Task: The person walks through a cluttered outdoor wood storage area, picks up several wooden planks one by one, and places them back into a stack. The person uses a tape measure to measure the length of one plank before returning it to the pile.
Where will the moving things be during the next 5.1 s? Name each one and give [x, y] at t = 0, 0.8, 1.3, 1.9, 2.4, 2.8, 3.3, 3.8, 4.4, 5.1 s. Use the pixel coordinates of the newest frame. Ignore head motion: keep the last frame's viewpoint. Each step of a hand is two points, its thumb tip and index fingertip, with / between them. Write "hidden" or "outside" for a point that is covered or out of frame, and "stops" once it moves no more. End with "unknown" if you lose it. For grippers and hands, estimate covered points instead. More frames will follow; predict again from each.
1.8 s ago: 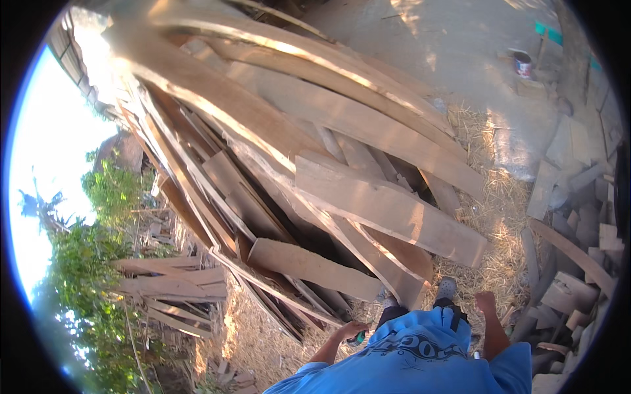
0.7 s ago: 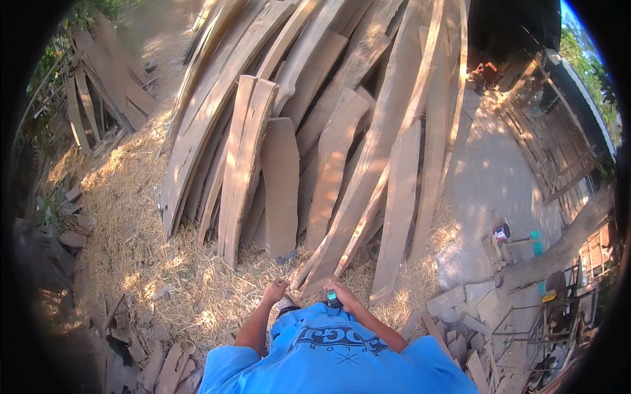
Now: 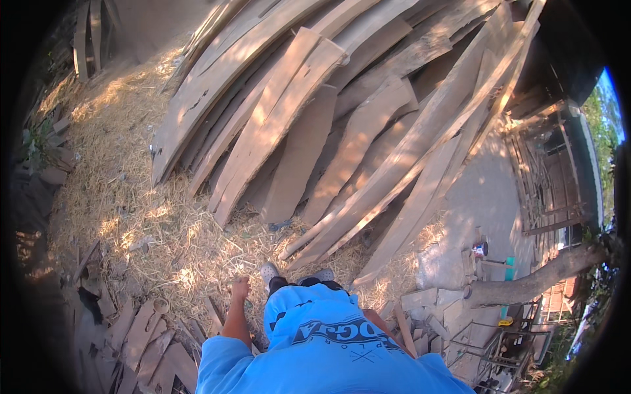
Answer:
green and black tape measure: hidden hidden hidden [378, 298] [421, 218] [424, 202] [433, 210] [430, 209] [427, 207] [416, 199]
long flat plank with an angled end: [414, 207] [414, 207] [414, 207] [414, 207] [414, 207] [399, 212] [414, 216] [416, 213] [417, 209] [409, 216]
left hand: [246, 277]/[248, 280] [244, 262]/[244, 267] [245, 265]/[245, 268] [246, 268]/[247, 273] [259, 271]/[260, 276] [232, 230]/[233, 236] [225, 224]/[226, 230] [227, 213]/[228, 219] [229, 223]/[230, 227] [226, 194]/[225, 199]
right hand: [355, 317]/[357, 315] [358, 300]/[358, 303] [360, 303]/[360, 309] [376, 285]/[373, 288] [419, 194]/[430, 195] [423, 177]/[435, 189] [434, 188]/[443, 197] [432, 188]/[440, 199] [430, 187]/[437, 197] [422, 182]/[430, 192]

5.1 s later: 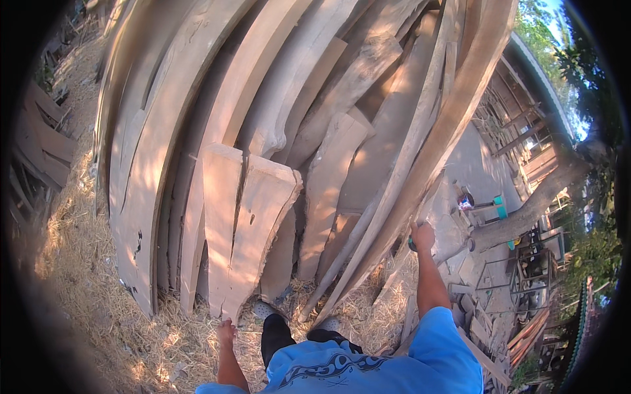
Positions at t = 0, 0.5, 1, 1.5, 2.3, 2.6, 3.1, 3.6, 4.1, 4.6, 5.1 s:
green and black tape measure: [412, 242] [406, 243] hidden hidden [389, 272] [341, 252] [288, 221] [368, 252] [384, 269] [384, 264] [361, 238]
long flat plank with an angled end: [408, 254] [420, 216] [420, 213] [418, 218] stops
short wide plank with a rounded end: [280, 251] [280, 251] [280, 251] [280, 251] [280, 251] [280, 251] [262, 242] [320, 251] [334, 265] [329, 263] [325, 240]
left hand: [229, 319]/[231, 323] [226, 318]/[228, 320] [220, 318]/[220, 321] [222, 339]/[222, 341] [265, 141]/[232, 124] [253, 151]/[236, 135] [256, 147]/[239, 138] [266, 149]/[249, 139] [272, 148]/[253, 139] [269, 147]/[251, 139] [261, 146]/[242, 142]
right hand: [413, 223]/[422, 228] [410, 223]/[418, 227] [409, 224]/[419, 224] [409, 224]/[418, 223] [396, 246]/[397, 241] [334, 231]/[331, 224] [274, 198]/[275, 197] [357, 233]/[354, 229] [378, 249]/[373, 246] [376, 244]/[371, 243] [359, 215]/[356, 215]

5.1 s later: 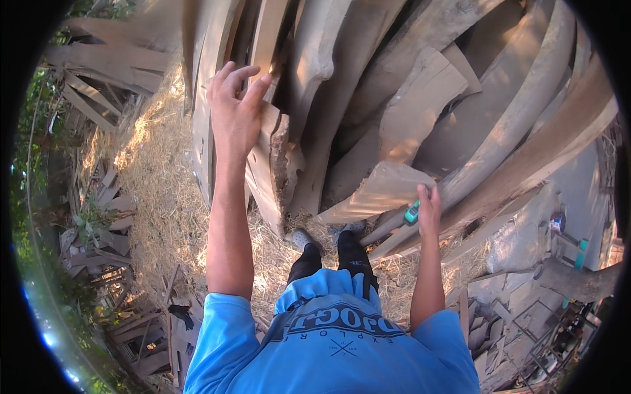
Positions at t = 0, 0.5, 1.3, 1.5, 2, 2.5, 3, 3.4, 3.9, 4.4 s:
green and black tape measure: [412, 213] [419, 179] [416, 224] [389, 262] [396, 215] [455, 99] [423, 133] [401, 155] [378, 177] [389, 166]
short wide plank with a rounded end: [380, 194] [382, 176] [374, 201] [354, 229] [309, 240] [302, 250] [312, 244] hidden hidden hidden
wavy-edged plank with a reddish-brown face: [414, 113] [414, 113] [414, 113] [414, 113] [414, 113] [406, 131] [355, 178] [316, 228] [301, 239] [300, 239]
left hand: [266, 78]/[255, 71] [264, 79]/[253, 72] [269, 78]/[257, 70] [266, 96]/[243, 80] [323, 255]/[309, 238] [312, 279]/[299, 260] [304, 249]/[281, 212] [248, 262]/[254, 211] [232, 267]/[237, 223] [237, 281]/[233, 232]
right hand: [420, 185]/[420, 183] [440, 150]/[434, 152] [425, 194]/[419, 194] [388, 240]/[388, 227] [386, 183]/[395, 169] [438, 71]/[454, 64] [368, 205]/[386, 189] [286, 283]/[294, 260] [382, 167]/[391, 162] [388, 155]/[390, 154]

